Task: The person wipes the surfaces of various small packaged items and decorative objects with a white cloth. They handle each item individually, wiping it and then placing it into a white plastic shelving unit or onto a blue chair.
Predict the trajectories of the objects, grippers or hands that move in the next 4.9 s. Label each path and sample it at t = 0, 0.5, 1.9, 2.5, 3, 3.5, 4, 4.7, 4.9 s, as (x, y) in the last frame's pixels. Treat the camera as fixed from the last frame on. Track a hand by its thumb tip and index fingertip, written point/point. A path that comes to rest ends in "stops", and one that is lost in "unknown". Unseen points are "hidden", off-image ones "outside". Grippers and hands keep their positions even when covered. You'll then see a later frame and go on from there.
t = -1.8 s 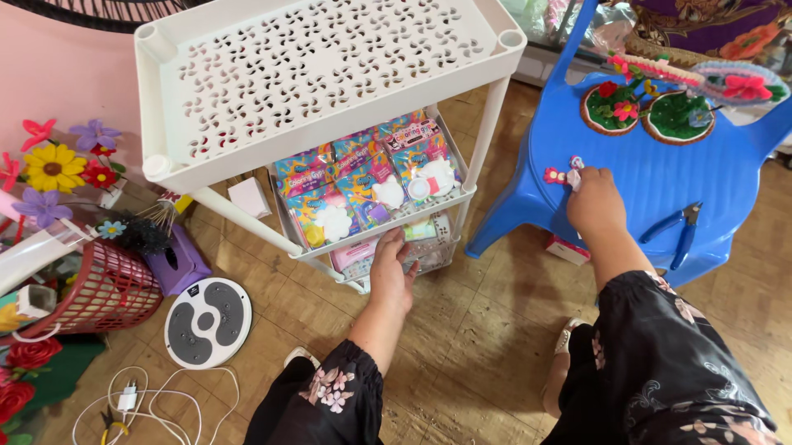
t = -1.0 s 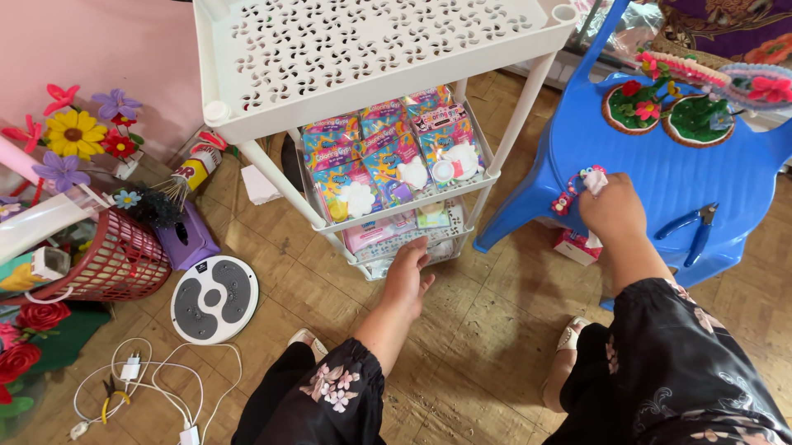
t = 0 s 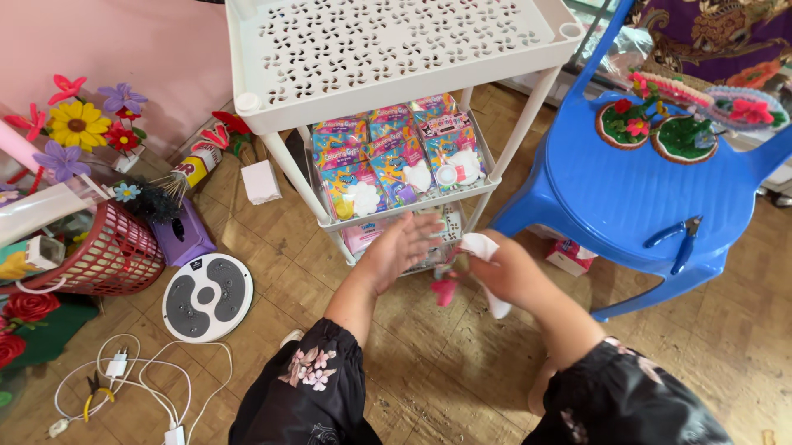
white cloth: (483, 253) (460, 212) (434, 220) (451, 281) (447, 287) (456, 282) (456, 258) (485, 210) (477, 241)
pink bear keychain: (444, 284) (421, 256) (419, 241) (424, 251) (416, 248) (417, 247) (414, 252) (418, 239) (422, 242)
left hand: (407, 213)/(436, 218) (408, 219)/(430, 218) (392, 214)/(408, 194) (410, 220)/(425, 203) (401, 218)/(417, 202) (408, 222)/(426, 209) (368, 201)/(435, 221) (356, 195)/(431, 206) (365, 197)/(437, 211)
right hand: (470, 258)/(464, 246) (444, 221)/(457, 188) (437, 240)/(428, 234) (427, 240)/(426, 236) (428, 251)/(422, 240) (432, 245)/(421, 235) (432, 220)/(421, 219) (487, 193)/(472, 191) (457, 210)/(448, 207)

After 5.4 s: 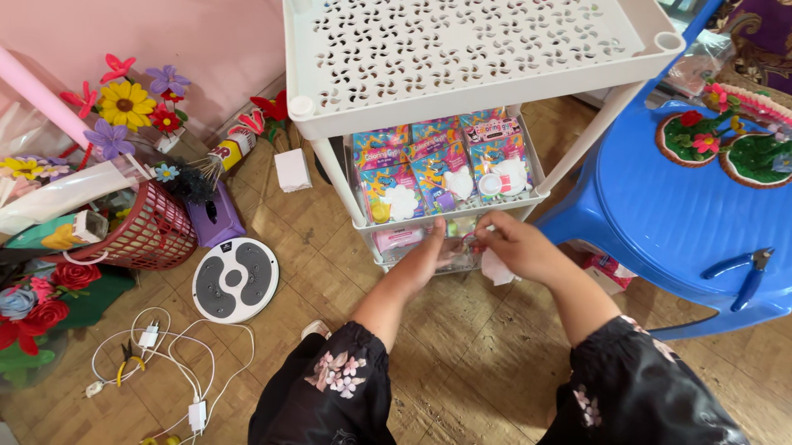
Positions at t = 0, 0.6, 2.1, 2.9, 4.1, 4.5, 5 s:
white cloth: (496, 267) hidden (477, 270) (658, 253) (734, 233) (682, 251) (554, 322)
pink bear keychain: (468, 246) hidden hidden hidden hidden hidden (425, 219)
pink flower ornament with round green base: (707, 122) (707, 122) (707, 122) (707, 122) (690, 176) (574, 268) (477, 336)
left hand: (436, 221)/(455, 239) (442, 306)/(431, 305) (473, 272)/(462, 256) (572, 260)/(573, 254) (700, 163)/(691, 153) (581, 251)/(585, 244) (500, 325)/(515, 320)
right hand: (478, 234)/(478, 235) (454, 185)/(460, 183) (474, 266)/(465, 249) (692, 240)/(680, 236) (777, 218)/(766, 217) (682, 238)/(685, 231) (541, 318)/(528, 302)

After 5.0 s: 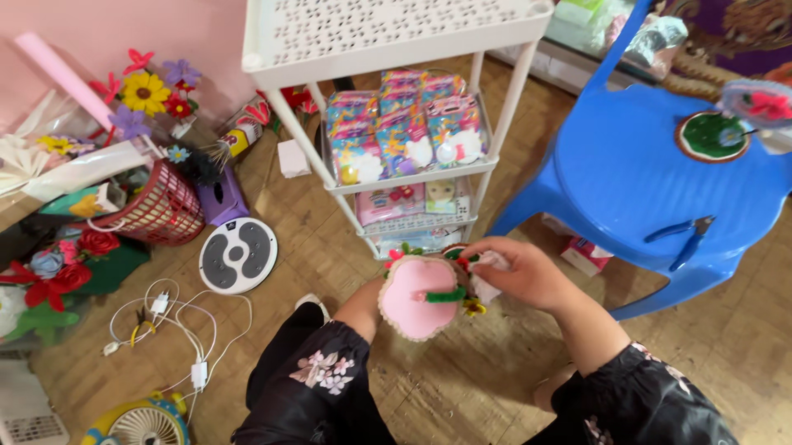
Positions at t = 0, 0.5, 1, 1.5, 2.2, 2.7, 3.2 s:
white cloth: (488, 274) (453, 279) (464, 210) (425, 191) (475, 203) (413, 225) (400, 242)
pink flower ornament with round green base: (427, 292) (418, 273) (426, 246) (406, 228) (433, 235) (438, 223) (430, 224)
left hand: (448, 283)/(466, 281) (425, 260)/(442, 255) (412, 246)/(419, 230) (412, 240)/(418, 222) (422, 240)/(429, 222) (420, 236)/(426, 218) (371, 214)/(426, 208)
right hand: (476, 270)/(467, 257) (430, 270)/(435, 267) (450, 211)/(459, 195) (426, 235)/(414, 207) (468, 205)/(474, 196) (430, 248)/(414, 216) (405, 275)/(404, 236)

